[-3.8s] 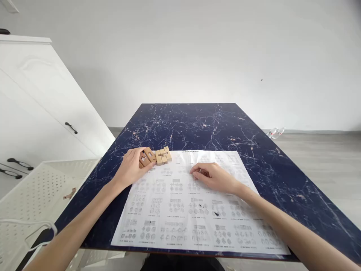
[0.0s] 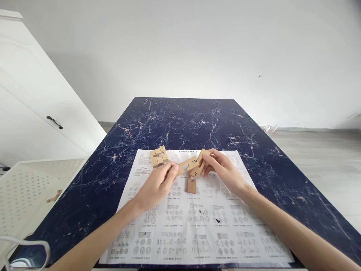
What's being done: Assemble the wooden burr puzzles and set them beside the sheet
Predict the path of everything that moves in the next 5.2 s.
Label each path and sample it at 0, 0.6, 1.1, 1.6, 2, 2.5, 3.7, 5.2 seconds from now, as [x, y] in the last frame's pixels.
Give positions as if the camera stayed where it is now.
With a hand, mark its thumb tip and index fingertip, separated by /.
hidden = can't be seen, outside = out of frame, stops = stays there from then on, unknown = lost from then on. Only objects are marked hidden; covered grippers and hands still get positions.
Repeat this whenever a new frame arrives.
flat notched wooden slat marked 3: [185, 166] [186, 165] [190, 170] [189, 172] [190, 177] [190, 180] [198, 178] [198, 180]
flat slotted wooden slat marked 2: [199, 166] [197, 167] [201, 176] [203, 179] [203, 180] [203, 182] [192, 182] [191, 184]
left hand: [180, 166]/[176, 180] [180, 169]/[179, 177] [183, 172]/[184, 179] [184, 172]/[176, 186] [186, 176]/[179, 190] [187, 177]/[179, 192] [189, 175]/[195, 182] [190, 175]/[201, 175]
right hand: [203, 154]/[203, 162] [202, 155]/[207, 165] [201, 158]/[211, 169] [200, 161]/[195, 164] [199, 162]/[193, 167] [197, 162]/[193, 174] [191, 212]/[185, 163] [190, 218]/[183, 163]

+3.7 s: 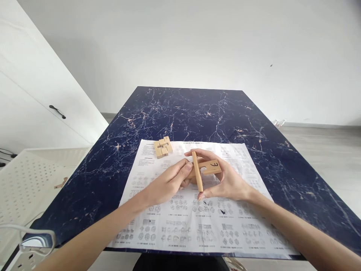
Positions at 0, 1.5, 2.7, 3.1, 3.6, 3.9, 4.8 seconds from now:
flat notched wooden slat marked 3: [203, 169] [204, 170] [178, 142] [184, 144] [187, 146] [189, 147] [196, 158]
flat slotted wooden slat marked 2: [197, 172] [196, 174] [178, 146] [179, 148] [181, 151] [181, 152] [198, 166]
flat notched wooden slat marked 1: [192, 176] [192, 176] [195, 170] [202, 154] [202, 157] [202, 157] [193, 165]
left hand: [194, 165]/[199, 173] [196, 165]/[206, 166] [175, 145]/[180, 157] [184, 152]/[187, 164] [188, 157]/[189, 170] [190, 159]/[189, 171] [196, 173]/[198, 182]
right hand: [196, 201]/[191, 152] [194, 208]/[188, 153] [201, 171]/[201, 173] [213, 159]/[204, 163] [212, 160]/[205, 156] [212, 160]/[206, 155] [205, 165]/[200, 168]

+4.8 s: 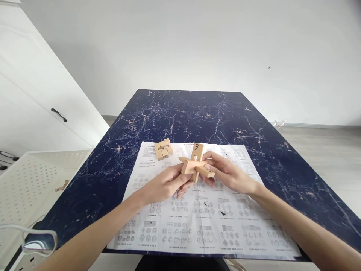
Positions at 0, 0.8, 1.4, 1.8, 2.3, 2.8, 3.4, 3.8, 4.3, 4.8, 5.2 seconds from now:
flat notched wooden slat marked 3: [196, 160] [198, 157] [199, 166] [201, 157] [227, 140] [228, 139] [231, 145] stops
flat slotted wooden slat marked 2: [199, 168] [200, 163] [204, 167] [205, 157] [228, 139] [229, 137] [232, 143] stops
flat notched wooden slat marked 1: [193, 166] [193, 161] [193, 166] [196, 155] [225, 141] [226, 140] [230, 145] stops
pale notched wooden block marked 1: [159, 151] [159, 151] [159, 151] [159, 151] [159, 151] [159, 151] [159, 151] [159, 151] [157, 148] [178, 171] [180, 176]
pale notched wooden block marked 2: [164, 149] [164, 149] [164, 149] [164, 149] [164, 149] [164, 149] [164, 149] [164, 149] [162, 145] [185, 164] [186, 169]
pale notched wooden block marked 3: [169, 147] [169, 147] [169, 147] [169, 147] [169, 147] [169, 147] [169, 147] [169, 147] [167, 144] [193, 167] [194, 177]
left hand: [196, 174]/[198, 184] [197, 172]/[200, 184] [201, 180]/[202, 192] [198, 172]/[198, 187] [199, 174]/[196, 184] [208, 201]/[209, 191] [205, 197]/[206, 182] [182, 161]/[182, 153] [171, 152]/[164, 135] [197, 185]/[194, 157] [190, 200]/[192, 163]
right hand: [205, 166]/[200, 169] [205, 164]/[200, 170] [204, 167]/[202, 172] [208, 158]/[203, 163] [234, 136]/[235, 141] [237, 135]/[237, 137] [240, 138]/[238, 140] [236, 138]/[238, 138] [202, 169]/[198, 171] [197, 166]/[196, 160] [195, 171]/[193, 167]

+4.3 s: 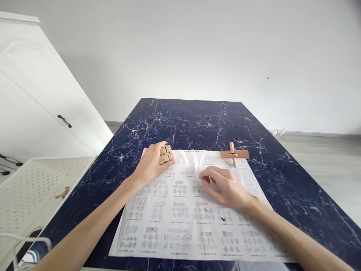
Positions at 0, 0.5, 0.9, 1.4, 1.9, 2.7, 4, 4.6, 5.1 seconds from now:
pale notched wooden block marked 1: [161, 157] [182, 181] [183, 186] [179, 163] [182, 171] [181, 180] [194, 184] stops
pale notched wooden block marked 2: [165, 155] [189, 177] [190, 184] stops
pale notched wooden block marked 3: [170, 154] [196, 178] [197, 188] [207, 178] [208, 175] [194, 190] [194, 177] stops
left hand: [174, 161]/[167, 144] [200, 197]/[197, 167] [193, 212]/[195, 173] [176, 163]/[187, 166] [181, 160]/[190, 168] [191, 170]/[178, 186] [201, 195]/[202, 167] [204, 200]/[203, 172] [205, 200]/[203, 184]
right hand: [205, 180]/[201, 182] [200, 177]/[199, 170] [198, 182]/[196, 177] [203, 172]/[201, 175] [205, 169]/[200, 167] [202, 197]/[204, 186] [198, 179]/[202, 180] [199, 177]/[206, 186] [197, 179]/[207, 192]

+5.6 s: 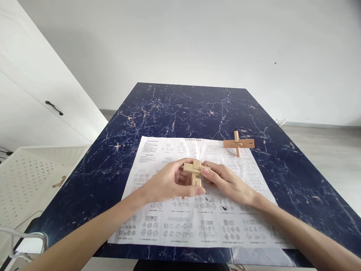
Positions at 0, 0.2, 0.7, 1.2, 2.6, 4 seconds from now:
pale notched wooden block marked 1: [196, 174] [196, 173] [180, 150] [189, 161] [196, 175] [252, 169]
pale notched wooden block marked 2: [193, 173] [193, 173] [193, 173] [202, 171] [199, 176] [255, 169]
pale notched wooden block marked 3: [196, 169] [196, 167] [180, 148] [189, 156] [192, 173] [253, 170]
left hand: [209, 194]/[205, 176] [209, 193]/[206, 169] [189, 158]/[187, 148] [201, 178]/[192, 147] [206, 197]/[204, 162] [188, 181]/[190, 172]
right hand: [200, 168]/[206, 183] [201, 168]/[207, 181] [191, 198]/[187, 164] [207, 177]/[194, 163] [203, 171]/[207, 182] [241, 197]/[256, 217]

